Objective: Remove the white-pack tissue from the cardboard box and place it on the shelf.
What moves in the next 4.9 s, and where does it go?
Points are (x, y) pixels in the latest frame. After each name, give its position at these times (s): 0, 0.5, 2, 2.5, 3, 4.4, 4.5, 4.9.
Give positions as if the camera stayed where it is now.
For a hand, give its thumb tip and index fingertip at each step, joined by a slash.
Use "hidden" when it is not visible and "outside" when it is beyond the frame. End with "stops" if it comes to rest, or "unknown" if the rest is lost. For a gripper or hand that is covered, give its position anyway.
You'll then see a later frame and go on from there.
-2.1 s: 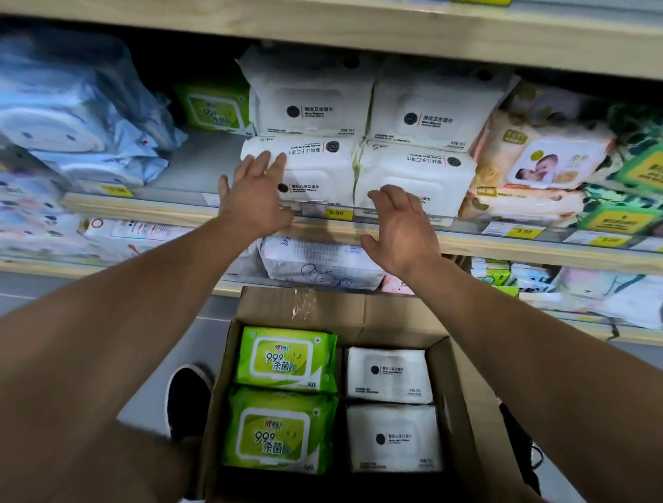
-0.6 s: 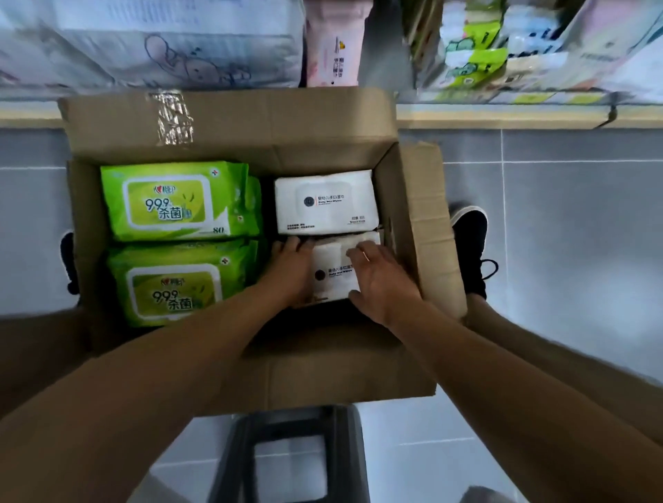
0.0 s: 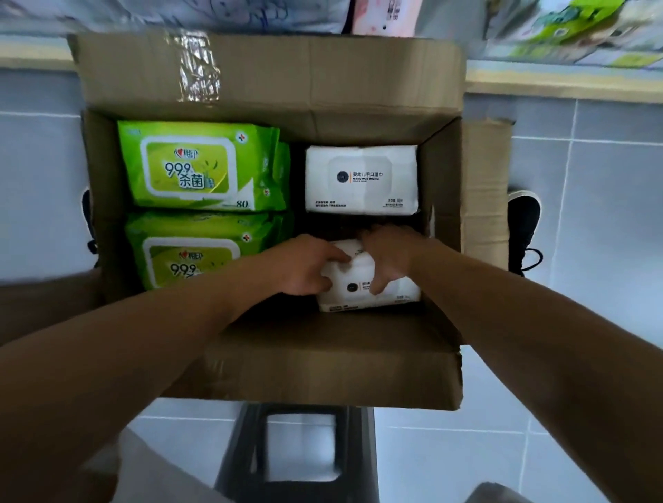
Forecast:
white wet wipes pack: (365, 280) (359, 265) (428, 194) hidden hidden hidden hidden hidden
white wet wipes pack: (362, 179) (361, 197) outside hidden outside hidden hidden hidden
left hand: (328, 278)/(349, 253) (349, 214)/(339, 173) unknown
right hand: (371, 297)/(361, 245) (376, 289)/(361, 235) (401, 277)/(548, 107) unknown

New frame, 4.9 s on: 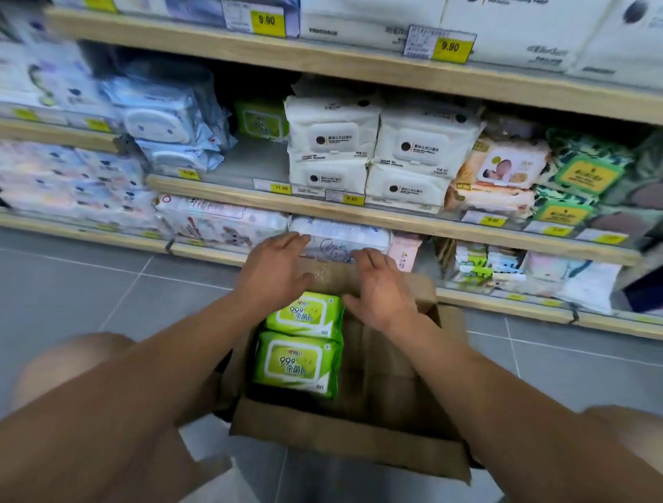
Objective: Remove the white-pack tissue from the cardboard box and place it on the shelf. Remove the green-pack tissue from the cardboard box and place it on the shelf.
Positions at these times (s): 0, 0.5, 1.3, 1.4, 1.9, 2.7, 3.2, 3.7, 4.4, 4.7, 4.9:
green wet wipes pack: (296, 364) (296, 364) (297, 377) (294, 381) (302, 335) (231, 256) (238, 269) (232, 272) (183, 225) (148, 193) (141, 173)
green wet wipes pack: (306, 314) (306, 314) (306, 314) (306, 314) (306, 314) (306, 314) (296, 309) (293, 329) (266, 238) (230, 177) (208, 136)
left hand: (314, 276)/(305, 238) (283, 366)/(286, 323) (284, 382)/(301, 344) (284, 382)/(303, 352) (288, 361)/(291, 315) (231, 279)/(212, 249) (234, 284)/(218, 263) (231, 287)/(213, 266) (194, 245)/(163, 232) (162, 210)/(125, 202) (156, 193)/(119, 185)
right hand: (343, 293)/(353, 249) (318, 376)/(322, 335) (308, 386)/(315, 334) (307, 393)/(319, 347) (315, 358)/(320, 309) (293, 296)/(307, 265) (293, 318)/(298, 283) (283, 357)/(291, 311) (269, 258)/(295, 220) (235, 198)/(267, 161) (224, 164)/(245, 118)

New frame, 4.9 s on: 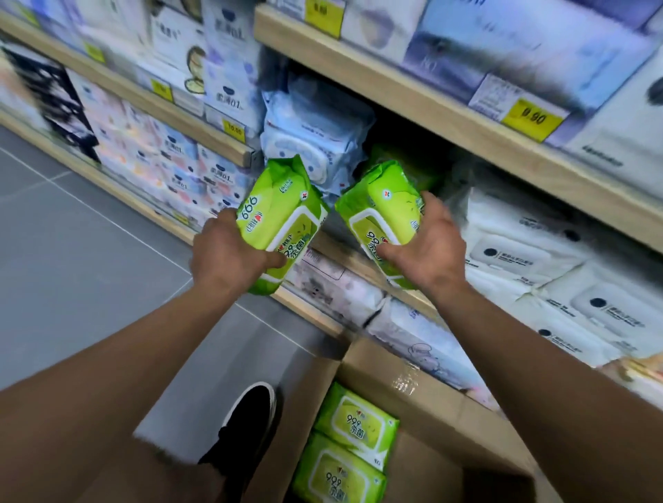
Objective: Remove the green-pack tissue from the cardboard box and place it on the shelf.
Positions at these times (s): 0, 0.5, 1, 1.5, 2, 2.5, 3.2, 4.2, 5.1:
green wet wipes pack: (278, 223) (287, 207) (301, 210) (362, 210) (411, 182) (411, 177) (409, 172) stops
green wet wipes pack: (386, 221) (385, 194) (388, 202) (405, 223) stops
green wet wipes pack: (338, 477) (338, 477) (338, 477) (338, 477) (338, 477) (338, 477) (338, 477) (327, 486) outside
left hand: (290, 258)/(245, 224) (296, 239)/(254, 209) (306, 241)/(269, 206) (349, 250)/(339, 186) (382, 192)/(414, 144) (386, 170)/(428, 150) (395, 254)/(406, 217) (330, 490)/(341, 445) (372, 474)/(380, 444)
right hand: (375, 246)/(419, 199) (378, 216)/(395, 170) (378, 220)/(390, 179) (453, 261)/(467, 215) (457, 272)/(496, 223) (454, 266)/(495, 221) (433, 304)/(465, 262) outside/(386, 477) outside/(390, 502)

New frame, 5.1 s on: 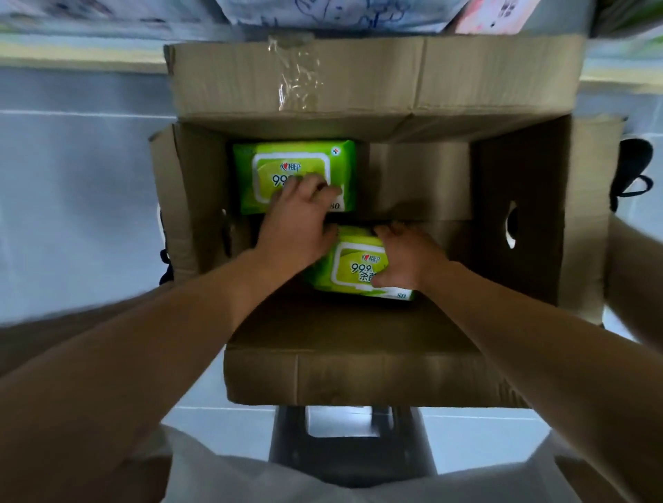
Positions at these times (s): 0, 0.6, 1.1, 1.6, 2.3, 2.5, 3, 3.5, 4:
green wet wipes pack: (363, 264) (365, 267) (434, 213) (428, 207) (433, 131) (341, 38) hidden outside outside
green wet wipes pack: (293, 176) (298, 184) (301, 207) (308, 226) (134, 193) outside outside outside outside
left hand: (331, 229)/(332, 190) (308, 211)/(300, 155) (309, 228)/(306, 182) (322, 261)/(318, 189) (196, 267)/(77, 72) (10, 246)/outside unknown
right hand: (369, 284)/(376, 233) (362, 288)/(367, 235) (413, 244)/(461, 201) (409, 240)/(446, 179) (406, 235)/(522, 95) (296, 200)/outside unknown

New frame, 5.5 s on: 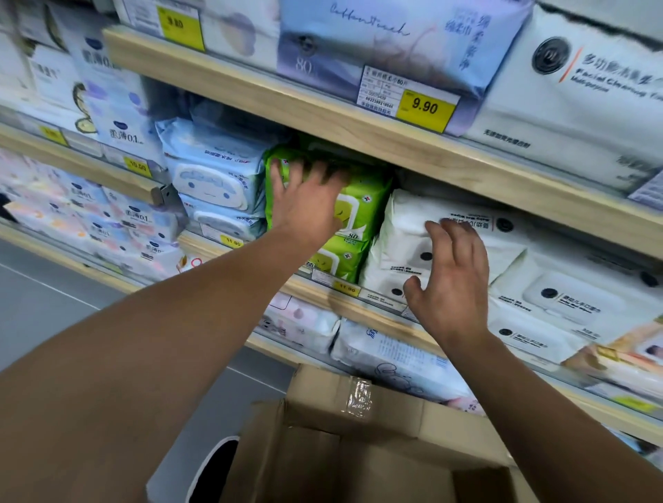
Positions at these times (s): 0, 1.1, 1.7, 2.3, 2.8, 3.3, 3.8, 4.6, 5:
green wet wipes pack: (329, 199) (310, 199) (317, 200) (323, 194) (325, 196) (318, 196) stops
left hand: (341, 219)/(346, 168) (282, 198)/(285, 156) (290, 206)/(292, 166) (287, 242)/(303, 180) (295, 238)/(306, 178) (331, 242)/(336, 185) (497, 290)/(513, 229) (439, 271)/(475, 219) (375, 341)/(402, 292)
right hand: (414, 280)/(431, 226) (339, 190)/(344, 191) (349, 197)/(352, 196) (334, 231)/(328, 182) (341, 228)/(332, 178) (395, 278)/(400, 214) (544, 325)/(593, 268) (542, 312)/(571, 256) (455, 348)/(449, 304)

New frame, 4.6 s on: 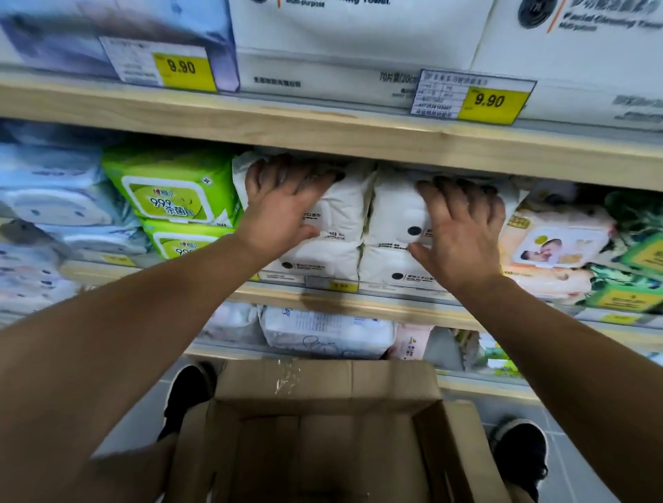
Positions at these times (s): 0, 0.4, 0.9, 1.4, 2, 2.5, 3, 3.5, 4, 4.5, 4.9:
left hand: (314, 234)/(328, 173) (271, 319)/(281, 264) (277, 295)/(269, 242) (276, 298)/(269, 243) (284, 306)/(290, 254) (283, 310)/(290, 261) (385, 316)/(409, 263) (386, 312)/(409, 254) (396, 292)/(403, 240) (337, 230)/(327, 174) (334, 225)/(332, 173)
right hand: (415, 247)/(424, 186) (344, 305)/(328, 264) (331, 291)/(312, 239) (323, 294)/(311, 243) (345, 305)/(317, 262) (337, 321)/(324, 272) (449, 325)/(446, 267) (442, 317)/(446, 262) (451, 303)/(472, 254) (416, 239)/(411, 183) (411, 246)/(411, 189)

